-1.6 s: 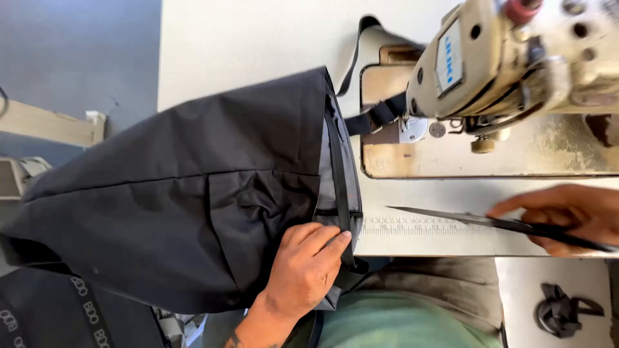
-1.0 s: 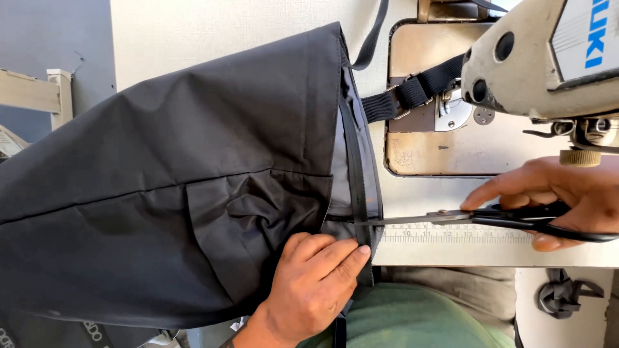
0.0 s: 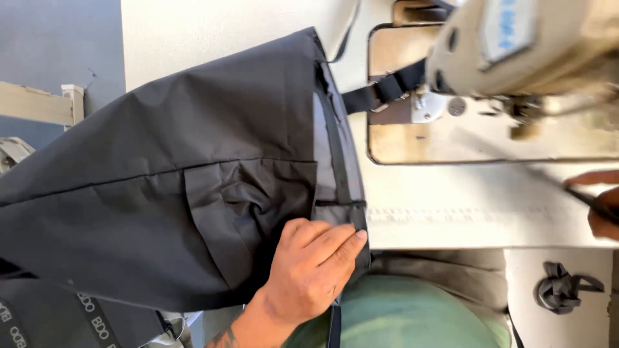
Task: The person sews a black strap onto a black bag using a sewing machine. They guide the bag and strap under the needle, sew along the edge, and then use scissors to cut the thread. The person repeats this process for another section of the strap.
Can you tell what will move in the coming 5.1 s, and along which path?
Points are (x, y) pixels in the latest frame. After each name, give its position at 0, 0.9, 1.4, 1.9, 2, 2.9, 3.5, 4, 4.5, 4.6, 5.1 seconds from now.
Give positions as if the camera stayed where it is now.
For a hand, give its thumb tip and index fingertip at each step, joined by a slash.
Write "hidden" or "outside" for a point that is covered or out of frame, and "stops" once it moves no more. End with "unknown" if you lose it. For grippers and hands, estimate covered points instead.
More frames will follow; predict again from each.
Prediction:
black fabric bag: (193, 184) (235, 241) (235, 241) (235, 241) (235, 241) (182, 272) (133, 296) outside (131, 225) (184, 202) (205, 163)
black-handled scissors: (498, 214) outside stops
left hand: (353, 246)/(364, 237) outside outside outside outside/(289, 339) outside outside unknown

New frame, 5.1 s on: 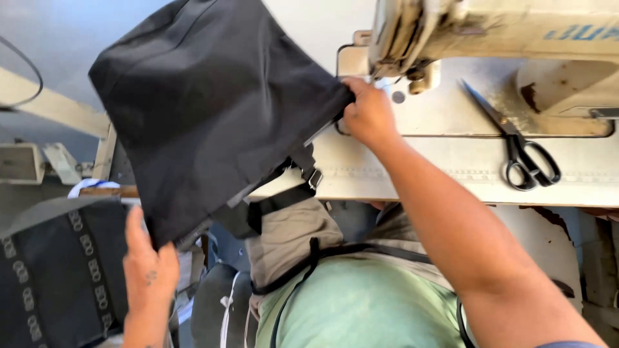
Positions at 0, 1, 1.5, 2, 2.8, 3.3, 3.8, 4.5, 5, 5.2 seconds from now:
black fabric bag: (213, 111) (208, 114) (217, 127) (217, 127) (228, 126) (241, 114) (248, 129) (232, 156) (246, 165) (238, 167)
left hand: (168, 244)/(143, 209) (325, 217)/(292, 174) unknown
right hand: (361, 110)/(339, 88) (316, 172)/(326, 159) unknown

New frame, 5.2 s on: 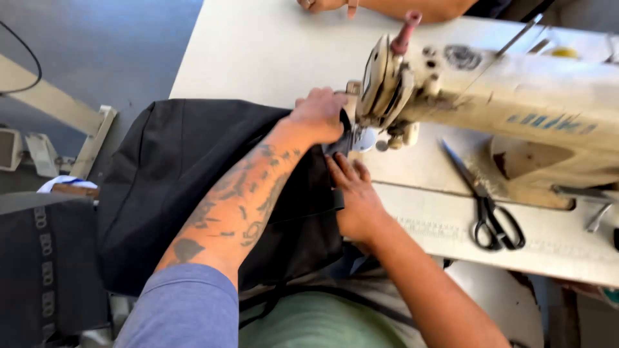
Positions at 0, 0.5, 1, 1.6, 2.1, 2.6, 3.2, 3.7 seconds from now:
black fabric bag: (218, 189) (238, 214) (240, 209) (247, 199) (250, 187) (240, 195) (243, 198) (283, 200)
long black zipper tape: (348, 295) (348, 295) (348, 295) (348, 295) (348, 295) (348, 295) (348, 295) (383, 310)
left hand: (335, 115)/(346, 109) (338, 131)/(335, 124) (337, 127)/(335, 126) (354, 126)/(348, 121) (353, 111)/(350, 110) (373, 199)/(371, 184) (334, 203)/(337, 192) outside
right hand: (325, 206)/(318, 182) (337, 195)/(336, 166) (343, 185)/(336, 158) (343, 190)/(341, 159) (343, 188)/(351, 153) (348, 228)/(340, 196) (415, 296)/(416, 287) outside/(445, 332)

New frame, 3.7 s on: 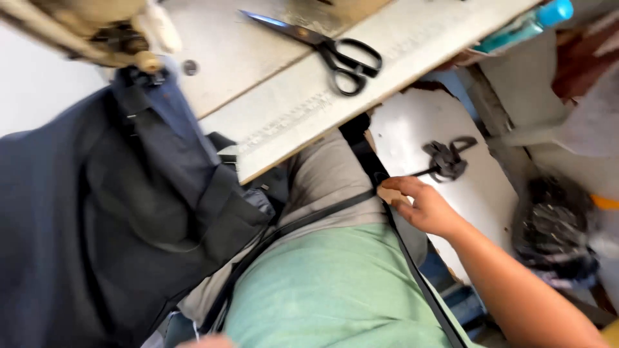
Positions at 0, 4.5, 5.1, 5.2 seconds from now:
long black zipper tape: (334, 208) (315, 168) (278, 232) (278, 222)
left hand: (263, 344)/(269, 316) (256, 278)/(246, 287) (210, 290)/(193, 312) (176, 299)/(155, 329)
right hand: (396, 204)/(385, 187) (404, 85)/outside (329, 210)/(303, 172) (364, 177)/(344, 142)

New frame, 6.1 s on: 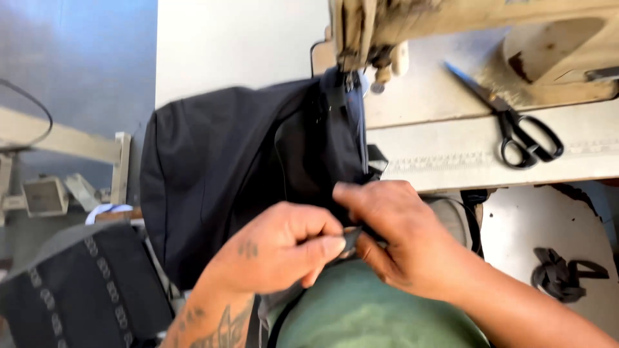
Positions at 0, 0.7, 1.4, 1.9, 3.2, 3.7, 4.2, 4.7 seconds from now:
black fabric bag: (251, 169) (251, 169) (254, 169) (254, 165) (256, 182) stops
long black zipper tape: (351, 239) (383, 213) (366, 159) (373, 131) (340, 229) (503, 292) (487, 292) (375, 246)
left hand: (342, 239)/(328, 260) (355, 191)/(364, 204) (326, 143)/(321, 142) (347, 133)/(348, 105) (173, 206)/(182, 208) (563, 327)/(547, 263) outside/(463, 269) (323, 306)/(303, 314)
right hand: (363, 228)/(345, 195) (400, 213)/(387, 176) (363, 167)/(359, 163) (373, 151)/(374, 171) (532, 248)/(513, 240) (483, 302)/(564, 313) (501, 270)/(509, 277) (449, 191)/(453, 192)

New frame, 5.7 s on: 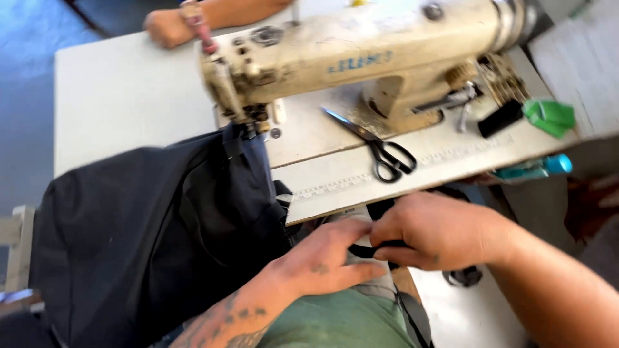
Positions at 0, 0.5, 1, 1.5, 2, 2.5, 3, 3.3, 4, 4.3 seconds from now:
black fabric bag: (160, 237) (160, 237) (160, 237) (160, 237) (160, 237) (134, 221) (164, 215) (158, 214) (149, 221) (151, 216)
long black zipper tape: (366, 251) (318, 257) (190, 255) (214, 222) (289, 186) (276, 191) (269, 166) (257, 175) (265, 174) (264, 176)
left hand: (378, 269)/(378, 242) (302, 310)/(291, 269) (206, 260)/(212, 254) (221, 221)/(225, 220) (301, 184)/(295, 196) (265, 169)/(258, 167) (256, 187)/(252, 160) (257, 191)/(252, 166) (253, 173)/(252, 161) (252, 178)/(255, 157)
right hand: (380, 254)/(394, 257) (336, 245)/(347, 239) (209, 229)/(190, 145) (243, 252)/(239, 208) (307, 214)/(290, 203) (286, 190)/(278, 184) (276, 166)/(268, 162) (260, 162)/(259, 163) (261, 171)/(259, 175) (259, 170)/(257, 174)

